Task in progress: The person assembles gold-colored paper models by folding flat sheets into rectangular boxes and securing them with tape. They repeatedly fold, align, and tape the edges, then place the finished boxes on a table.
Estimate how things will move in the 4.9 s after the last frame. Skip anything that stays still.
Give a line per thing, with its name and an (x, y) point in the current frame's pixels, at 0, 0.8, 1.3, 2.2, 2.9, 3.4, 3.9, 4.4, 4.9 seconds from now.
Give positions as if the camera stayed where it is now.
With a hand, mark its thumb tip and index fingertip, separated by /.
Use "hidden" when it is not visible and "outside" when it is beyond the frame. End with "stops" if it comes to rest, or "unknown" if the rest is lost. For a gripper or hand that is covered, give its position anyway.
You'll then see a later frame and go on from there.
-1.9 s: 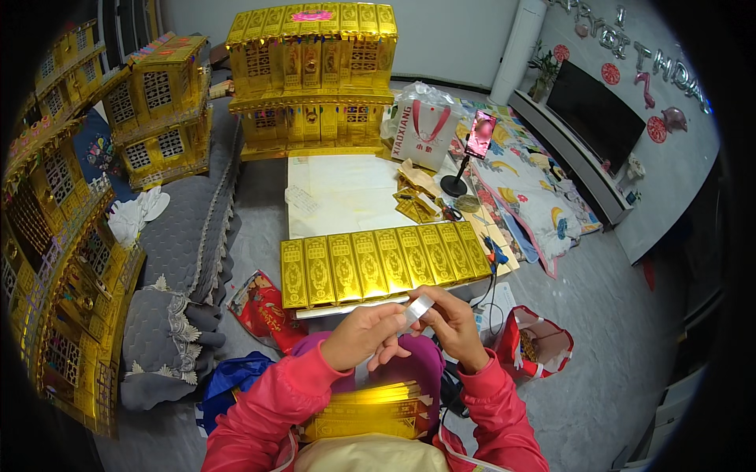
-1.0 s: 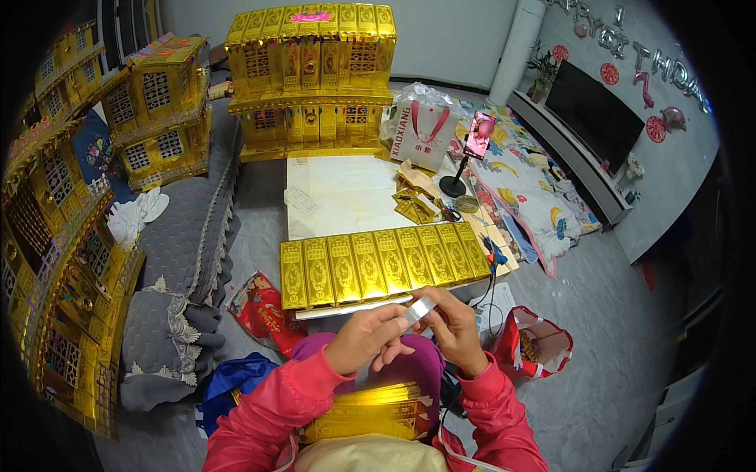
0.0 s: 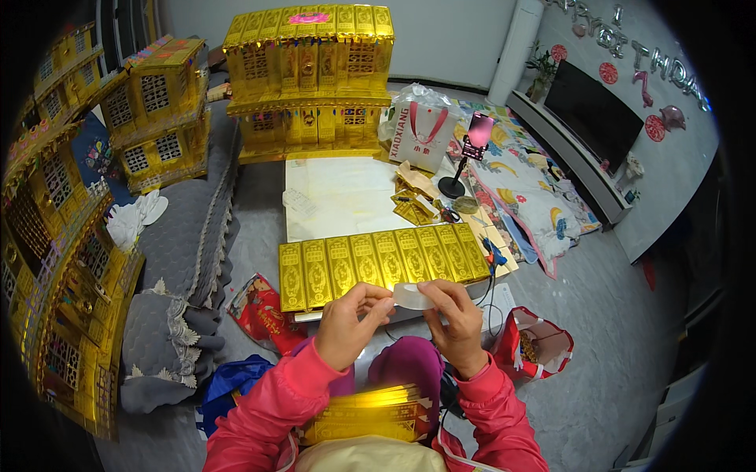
roll of clear tape: (412, 296) (407, 303) (401, 317) (505, 255) (506, 268) (536, 315) (567, 395) (567, 409) (419, 358)
left hand: (389, 303)/(389, 299) (383, 308)/(384, 310) (377, 312)/(373, 313) (291, 289)/(286, 291) (218, 276)/(218, 278) (115, 285)/(116, 283) (89, 288)/(90, 282) (80, 280)/(82, 274) (90, 252)/(93, 244)
right hand: (427, 306)/(421, 284) (421, 312)/(416, 293) (403, 331)/(401, 309) (491, 268)/(498, 260) (491, 277)/(494, 267) (497, 334)/(515, 333) (520, 459)/(536, 469) (549, 471)/outside (411, 371)/(411, 359)

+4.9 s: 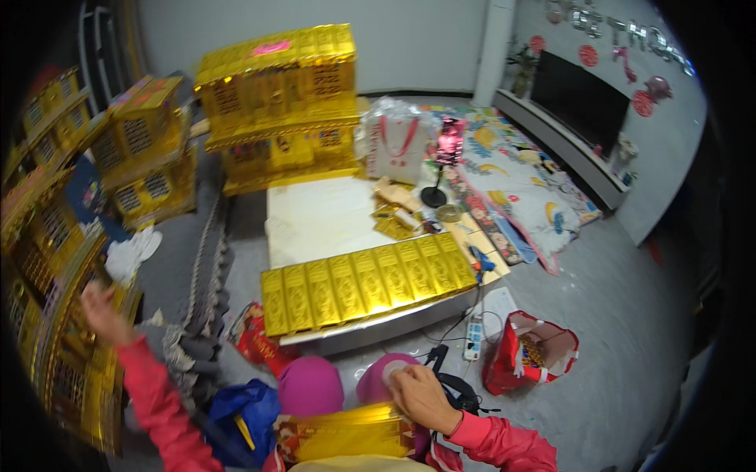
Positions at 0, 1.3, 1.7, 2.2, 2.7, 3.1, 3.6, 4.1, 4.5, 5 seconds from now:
strip of clear tape: hidden (207, 319) (211, 326) (211, 316) (199, 346) (246, 296) (301, 242) (328, 271) (321, 262) (319, 257)
left hand: (90, 287)/(92, 281) (168, 175)/(175, 178) (168, 176)/(173, 185) (167, 178)/(172, 184) (163, 180)/(168, 190) (153, 190)/(157, 193) (160, 216)/(161, 225) (179, 242)/(175, 250) (173, 235)/(167, 242) (159, 230)/(153, 238)
right hand: (392, 389)/(391, 377) (301, 445)/(282, 434) (305, 438)/(311, 430) (302, 402)/(292, 388) outside (374, 433)/(371, 398) (463, 295)/(469, 259) (481, 274)/(482, 278) (459, 307)/(456, 286) (463, 298)/(463, 257)

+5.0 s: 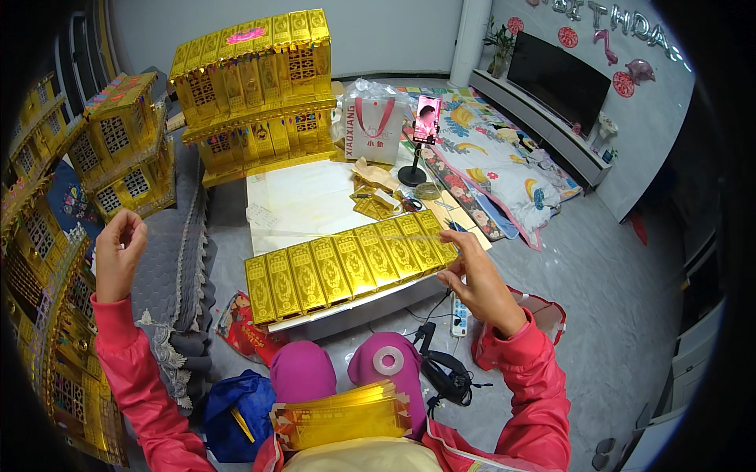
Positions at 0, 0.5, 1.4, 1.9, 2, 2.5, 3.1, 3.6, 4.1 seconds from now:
strip of clear tape: (301, 238) (301, 243) (300, 250) (343, 277) (347, 279) (352, 273) (354, 277) stops
left hand: (141, 226)/(135, 235) (133, 230)/(128, 237) (131, 239)/(127, 245) (214, 284)/(211, 287) (225, 289)/(221, 293) (247, 301)/(243, 304) (263, 300)/(258, 301) (269, 302)/(264, 303) (271, 304)/(265, 305)
right hand: (447, 273)/(444, 232) (451, 273)/(439, 242) (466, 252)/(462, 248) (467, 245)/(468, 246) (467, 243)/(467, 246) (461, 240)/(461, 241) (453, 244)/(456, 244) stops

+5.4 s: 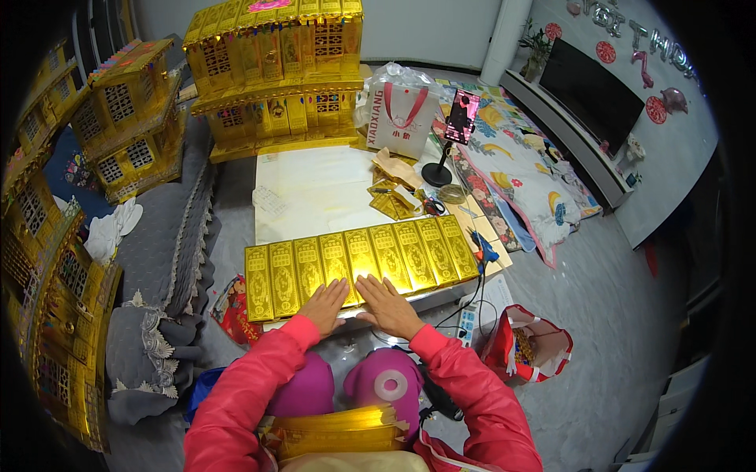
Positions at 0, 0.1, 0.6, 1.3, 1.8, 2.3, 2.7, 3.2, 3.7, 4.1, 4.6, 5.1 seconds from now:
roll of clear tape: (390, 385) (390, 385) (390, 385) (390, 385) (390, 385) (390, 385) (390, 383) (383, 378) (395, 346) (389, 343) (373, 338) (413, 305)
left hand: (343, 322)/(346, 286) (334, 325)/(338, 289) (290, 330)/(278, 293) (342, 329)/(339, 290) (285, 332)/(270, 296) (287, 319)/(268, 285) (327, 337)/(317, 299) (341, 348)/(336, 312) (357, 319)/(379, 317) (366, 329)/(380, 325) (357, 322)/(355, 315) (267, 298)/(263, 299)
right hand: (358, 315)/(360, 281) (369, 313)/(373, 279) (436, 286)/(454, 259) (352, 321)/(354, 284) (435, 284)/(449, 260) (430, 349)/(424, 338) (412, 397)/(396, 378) (403, 394)/(390, 378) (425, 345)/(421, 312) (413, 343)/(417, 311) (386, 340)/(393, 316) (415, 306)/(417, 297)

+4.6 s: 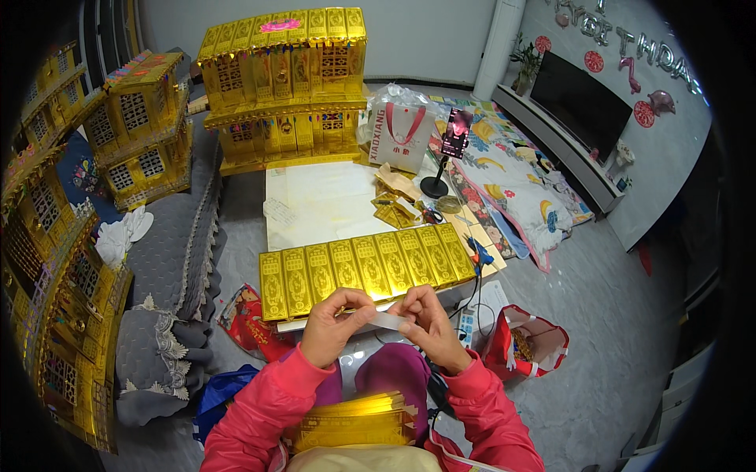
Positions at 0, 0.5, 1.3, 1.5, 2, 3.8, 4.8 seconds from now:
roll of clear tape: (389, 321) (419, 301) (459, 315) (458, 321) (484, 296) (489, 267) (566, 408)
strip of clear tape: hidden hidden (357, 311) (355, 313) (372, 302) (381, 289) hidden
left hand: (371, 311)/(370, 306) (282, 299)/(279, 299) (237, 295)/(236, 297) (233, 291)/(232, 295) (239, 296)/(238, 299) (264, 298)/(258, 301) (91, 297)/(89, 292)
right hand: (398, 326)/(404, 305) (419, 304)/(421, 296) (465, 316)/(451, 313) (474, 323)/(457, 318) (487, 295)/(478, 290) (482, 269)/(483, 271) (520, 448)/(529, 466)

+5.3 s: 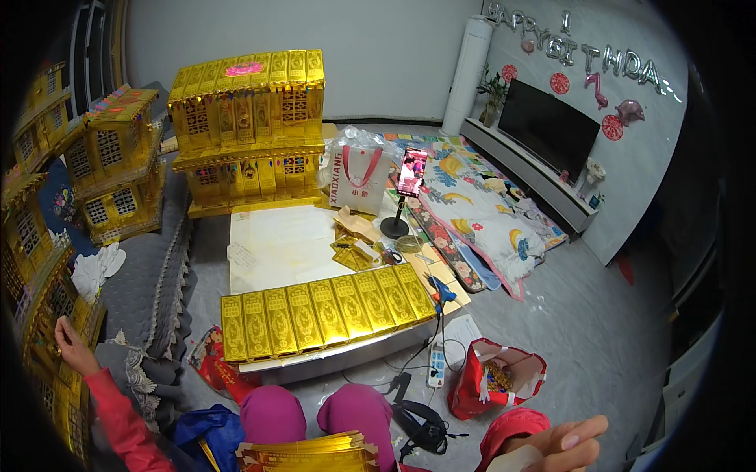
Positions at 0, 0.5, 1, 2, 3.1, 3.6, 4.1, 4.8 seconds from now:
roll of clear tape: (515, 461) (482, 454) (357, 406) stops
left hand: (62, 321)/(61, 315) (64, 319)/(62, 313) (66, 317)/(64, 312) (75, 311)/(75, 306) (223, 312)/(221, 313) (235, 307)/(230, 313) (238, 310)/(222, 302) (264, 330)/(249, 305)
right hand: outside outside (352, 411)/(351, 405) outside (418, 270)/(419, 274) (418, 270)/(422, 273) (414, 276)/(425, 269) (389, 296)/(402, 277)

